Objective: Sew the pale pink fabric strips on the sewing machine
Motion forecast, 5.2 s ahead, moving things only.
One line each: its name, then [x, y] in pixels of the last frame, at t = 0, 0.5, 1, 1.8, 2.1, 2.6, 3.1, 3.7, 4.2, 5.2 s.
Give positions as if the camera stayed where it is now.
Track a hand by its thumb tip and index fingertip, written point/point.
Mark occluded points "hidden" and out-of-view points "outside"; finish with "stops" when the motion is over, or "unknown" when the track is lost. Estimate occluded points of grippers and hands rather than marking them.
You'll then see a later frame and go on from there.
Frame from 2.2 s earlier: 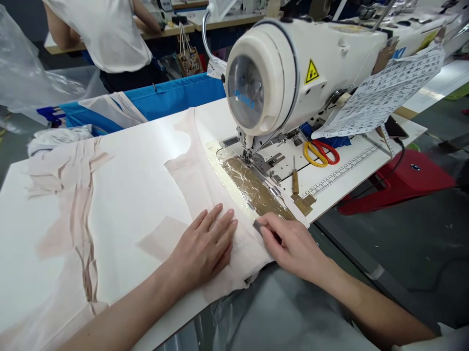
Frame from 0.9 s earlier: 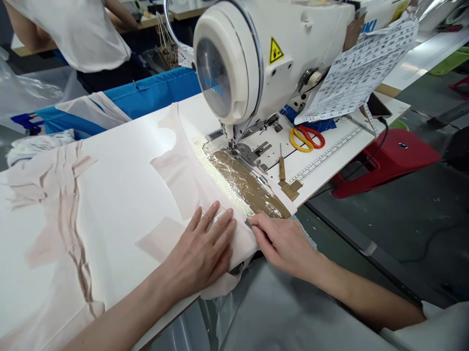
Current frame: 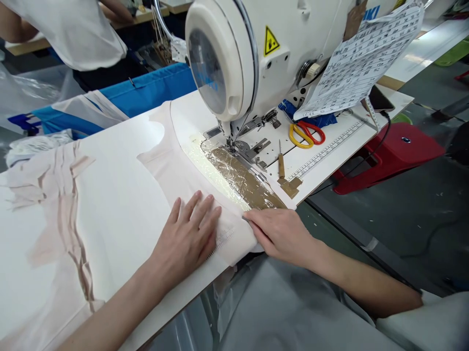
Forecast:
small flat metal piece: [245, 217] [236, 209] [234, 208] [246, 214] [244, 216] [256, 223] [241, 209] [256, 219] [250, 216] [256, 217]
left hand: [213, 232]/[225, 211] [223, 237]/[233, 217] [225, 239]/[233, 218] [222, 242]/[235, 221] [223, 243]/[237, 222] [218, 238]/[231, 216] [223, 237]/[237, 216] [223, 238]/[237, 217] [224, 239]/[243, 221] [240, 246]/[255, 226]
right hand: [255, 224]/[248, 226] [243, 211]/[238, 213] [241, 211]/[236, 213] [254, 218]/[247, 219] [251, 220]/[244, 220] [266, 227]/[258, 230] [248, 212]/[241, 211] [264, 219]/[262, 228] [257, 218]/[251, 220] [264, 220]/[256, 219]

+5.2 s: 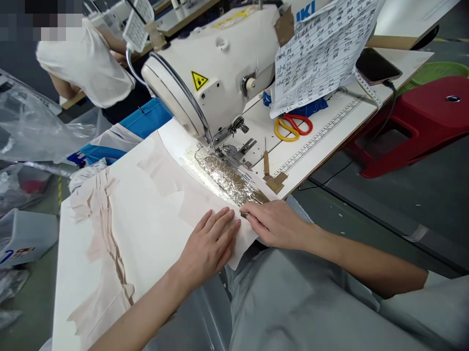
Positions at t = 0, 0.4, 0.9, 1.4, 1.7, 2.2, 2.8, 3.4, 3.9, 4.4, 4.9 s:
pale pink fabric piece with bound edge: [192, 193] [192, 193] [190, 194] [191, 194] [190, 193] [182, 187] [182, 190] [184, 191] [184, 191] [184, 192] [182, 188]
small flat metal piece: [244, 214] [240, 214] [245, 208] [245, 217] [254, 220] [236, 206] [252, 215] [246, 213] [256, 208] [244, 213] [262, 182]
left hand: [229, 240]/[242, 222] [233, 243]/[242, 223] [224, 240]/[238, 220] [231, 247]/[244, 224] [224, 239]/[239, 221] [229, 232]/[237, 213] [230, 235]/[237, 215] [234, 241]/[244, 220] [235, 242]/[244, 220] [236, 241]/[243, 220] [232, 226]/[237, 214]
right hand: [250, 216]/[246, 216] [249, 219]/[246, 220] [254, 210]/[248, 211] [254, 224]/[250, 225] [264, 223]/[258, 226] [243, 209]/[239, 210] [260, 215]/[258, 220] [252, 214]/[249, 216] [265, 210]/[259, 214] [254, 216]/[253, 219] [268, 181]/[264, 183]

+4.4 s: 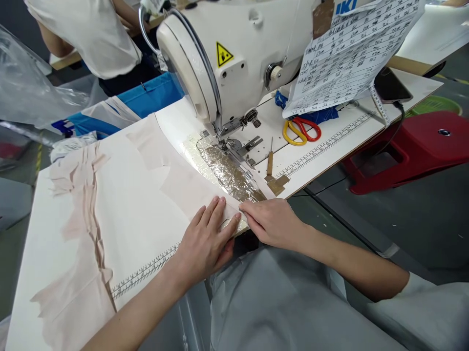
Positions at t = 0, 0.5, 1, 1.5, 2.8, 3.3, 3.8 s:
pale pink fabric piece with bound edge: [180, 179] [179, 175] [191, 190] [185, 205] [144, 239] [126, 280] [149, 259]
small flat metal piece: [241, 210] [265, 181] [251, 166] stops
left hand: [228, 238]/[239, 217] [227, 221]/[233, 210] [194, 214]/[181, 220] [180, 231]/[188, 233] [17, 316]/[32, 306] unknown
right hand: [250, 215]/[248, 217] [270, 181]/[265, 183] [246, 185]/[248, 190] [234, 224]/[236, 224] [282, 218]/[287, 229] [260, 245]/[269, 255] [190, 304]/[185, 289]

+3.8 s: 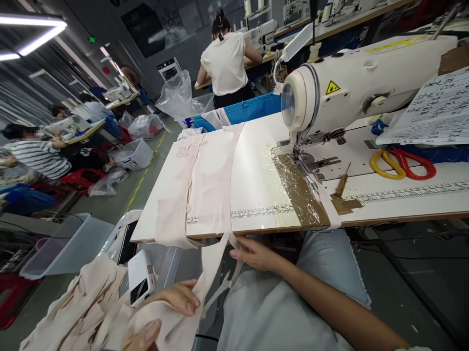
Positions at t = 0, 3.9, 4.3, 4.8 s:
pale pink fabric piece with bound edge: [214, 210] [215, 170] stops
wooden-handled awl: [341, 183] [332, 229] [309, 236] [328, 223]
pale pink fabric piece: hidden [271, 95] [275, 110] [244, 119]
right hand: [230, 252]/[225, 246] [343, 243]/[321, 247] [329, 253]/[304, 234] [323, 237]/[302, 232]

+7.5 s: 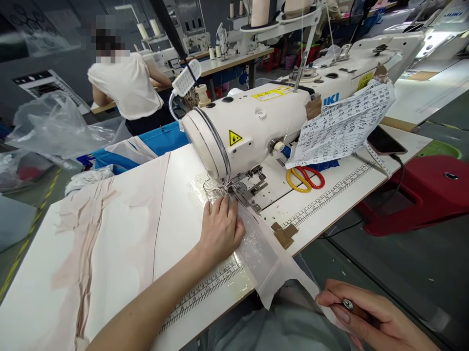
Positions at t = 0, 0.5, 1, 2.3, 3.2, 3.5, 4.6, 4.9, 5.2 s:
wooden-handled awl: [354, 307] [355, 302] [347, 291] [289, 246] [302, 270] [310, 273] [328, 283] [334, 282] [291, 304]
pale pink fabric piece: [275, 265] [274, 261] [267, 245] [259, 224] [262, 238] [265, 239] [264, 234] [271, 243] [247, 252]
left hand: [239, 217]/[236, 199] [242, 220]/[240, 204] [243, 222]/[242, 206] [240, 219]/[241, 205] [231, 211]/[236, 202] [232, 211]/[235, 198] [239, 218]/[239, 203] [235, 213]/[237, 202] [224, 203]/[232, 202]
right hand: [333, 305]/[317, 303] [336, 300]/[316, 294] [325, 289]/[308, 281] [276, 243]/[263, 241] [287, 266]/[279, 271] [296, 267]/[288, 280] [309, 277]/[300, 279] [314, 281]/[299, 282] [280, 317]/[245, 307]

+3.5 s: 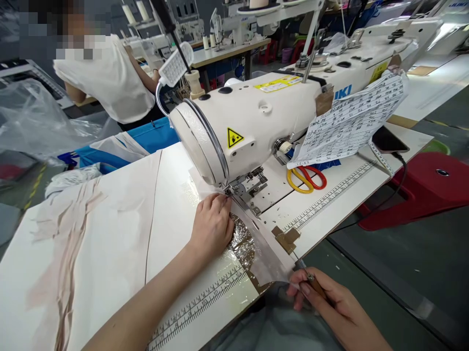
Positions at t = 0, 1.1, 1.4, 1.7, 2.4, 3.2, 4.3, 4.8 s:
wooden-handled awl: [315, 284] [333, 293] [344, 298] [303, 339] [248, 216] [244, 211] [266, 239] [343, 306]
pale pink fabric piece: [265, 246] [264, 240] [272, 250] [247, 263] [244, 233] [243, 235] [257, 242] [277, 251]
left hand: [229, 214]/[232, 200] [237, 222]/[237, 206] [232, 217]/[234, 204] [220, 206]/[229, 204] [226, 203]/[227, 202] [224, 203]/[224, 200] [223, 208]/[235, 206] [230, 214]/[239, 206]
right hand: [300, 279]/[290, 290] [313, 288]/[302, 287] [322, 298]/[304, 295] outside/[248, 345] [254, 221]/[246, 215] [249, 220]/[243, 211] [274, 245]/[263, 243] [333, 303]/[313, 299]

